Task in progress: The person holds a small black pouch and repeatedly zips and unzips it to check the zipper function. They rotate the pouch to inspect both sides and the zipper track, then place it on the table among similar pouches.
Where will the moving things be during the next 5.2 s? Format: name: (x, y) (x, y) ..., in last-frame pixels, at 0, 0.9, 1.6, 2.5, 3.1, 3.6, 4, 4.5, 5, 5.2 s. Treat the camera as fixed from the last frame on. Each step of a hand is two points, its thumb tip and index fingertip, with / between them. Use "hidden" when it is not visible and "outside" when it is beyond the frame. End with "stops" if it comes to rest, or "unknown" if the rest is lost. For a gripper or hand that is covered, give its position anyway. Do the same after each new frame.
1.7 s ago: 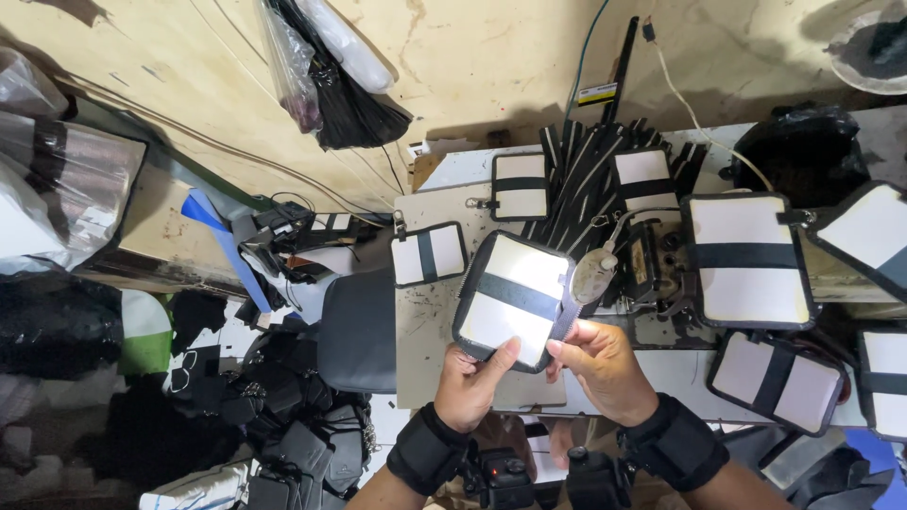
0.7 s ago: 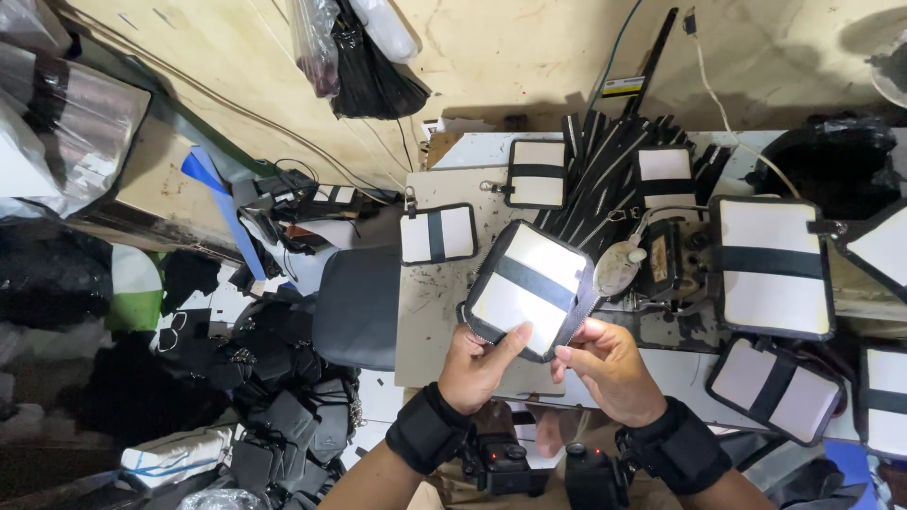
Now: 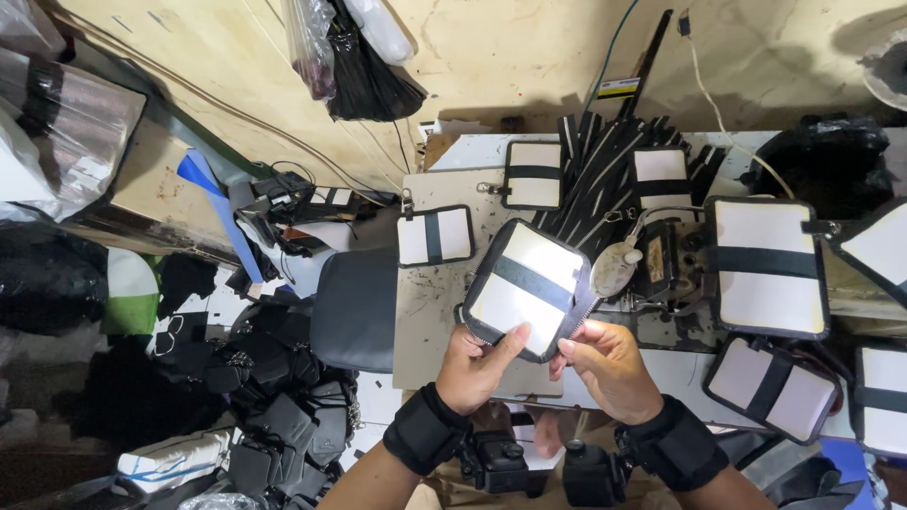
black zippered pouch with white lining: (527, 290) (530, 297) (531, 309) (526, 341) (528, 346) (531, 348) (534, 344) (533, 345) (529, 343) (522, 334)
left hand: (526, 330)/(533, 314) (533, 340)/(542, 328) (526, 373)/(460, 256) (511, 301)/(512, 293) (509, 305)/(509, 293) (511, 307)/(505, 300) (513, 304)/(511, 309) (515, 304)/(518, 304) (515, 307)/(514, 312) (498, 297)/(496, 300)
right hand: (560, 346)/(557, 356) (566, 339)/(571, 360) (573, 315)/(556, 318) (567, 309)/(554, 315) (566, 317)/(555, 322) (565, 321)/(563, 323) (576, 317)/(554, 324) (556, 325)/(562, 323) (553, 311)/(558, 320) (579, 311)/(596, 318)

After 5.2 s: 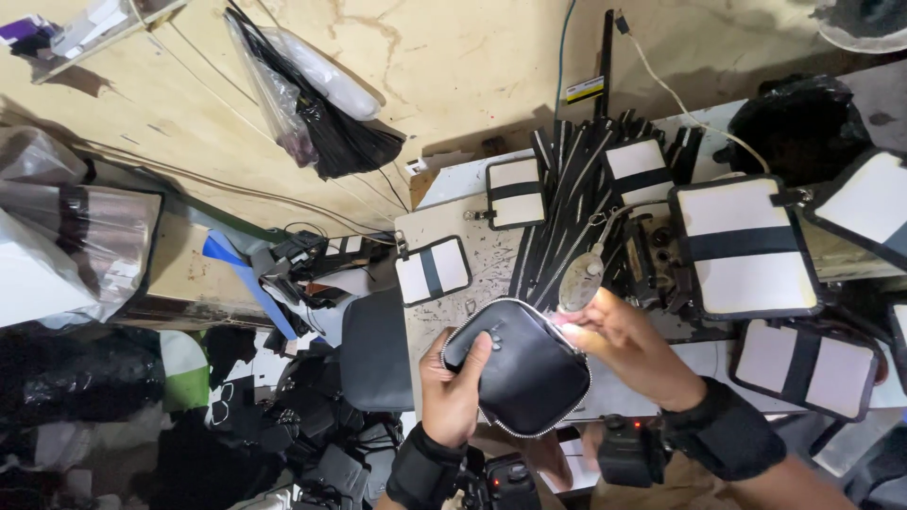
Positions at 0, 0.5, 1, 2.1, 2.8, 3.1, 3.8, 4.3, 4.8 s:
left hand: (486, 334)/(486, 337) (480, 338)/(481, 331) (477, 337)/(479, 330) (483, 338)/(485, 340) (498, 347)/(496, 352) (503, 350)/(499, 356) (505, 355)/(502, 366) (490, 341)/(487, 351) (486, 336)/(485, 341)
right hand: (570, 334)/(589, 337) (558, 340)/(570, 360) (563, 349)/(583, 363) (557, 353)/(561, 356) (547, 341)/(548, 335) (547, 338)/(546, 335) (546, 340)/(552, 342) (547, 352)/(555, 352) (548, 352)/(557, 347)

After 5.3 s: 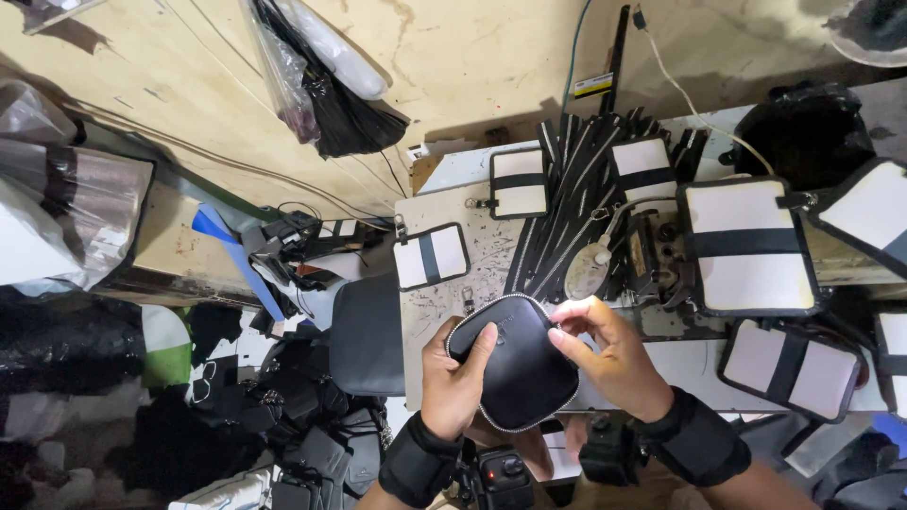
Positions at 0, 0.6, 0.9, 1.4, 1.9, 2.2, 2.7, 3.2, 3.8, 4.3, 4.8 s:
left hand: (491, 327)/(489, 338) (485, 325)/(486, 326) (485, 325)/(486, 330) (484, 325)/(486, 334) (485, 330)/(482, 332) (490, 334)/(484, 337) (493, 335)/(485, 338) (495, 333)/(490, 348) (498, 331)/(495, 338) (500, 336)/(492, 347) (506, 341)/(501, 354)
right hand: (553, 338)/(551, 322) (570, 342)/(562, 334) (558, 328)/(558, 335) (553, 336)/(557, 338) (547, 339)/(547, 344) (556, 340)/(549, 332) (562, 347)/(555, 347) (567, 347)/(562, 350) (553, 346)/(562, 351) (551, 340)/(560, 349) (547, 333)/(551, 340)

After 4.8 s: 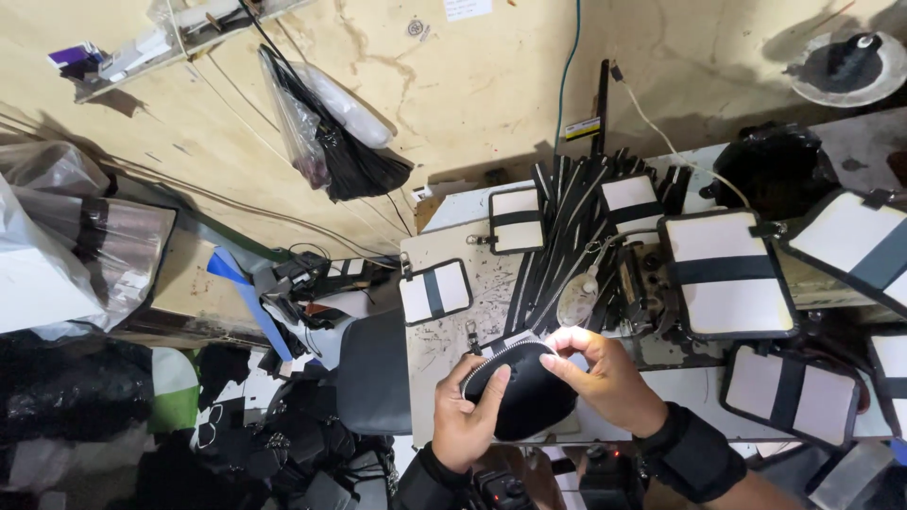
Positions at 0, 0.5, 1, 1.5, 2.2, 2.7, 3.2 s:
black zippered pouch with white lining: (522, 388) (523, 389) (513, 383) (516, 389) (523, 429) (520, 428) (515, 432)
left hand: (505, 366)/(501, 379) (507, 368)/(504, 382) (494, 359)/(492, 370) (498, 362)/(493, 375) (508, 406)/(498, 415) (476, 405)/(470, 397) (468, 412)/(472, 408)
right hand: (545, 358)/(549, 366) (547, 356)/(553, 352) (548, 368)/(558, 375) (545, 369)/(546, 377) (548, 381)/(542, 369) (557, 383)/(555, 376) (555, 393)/(555, 384)

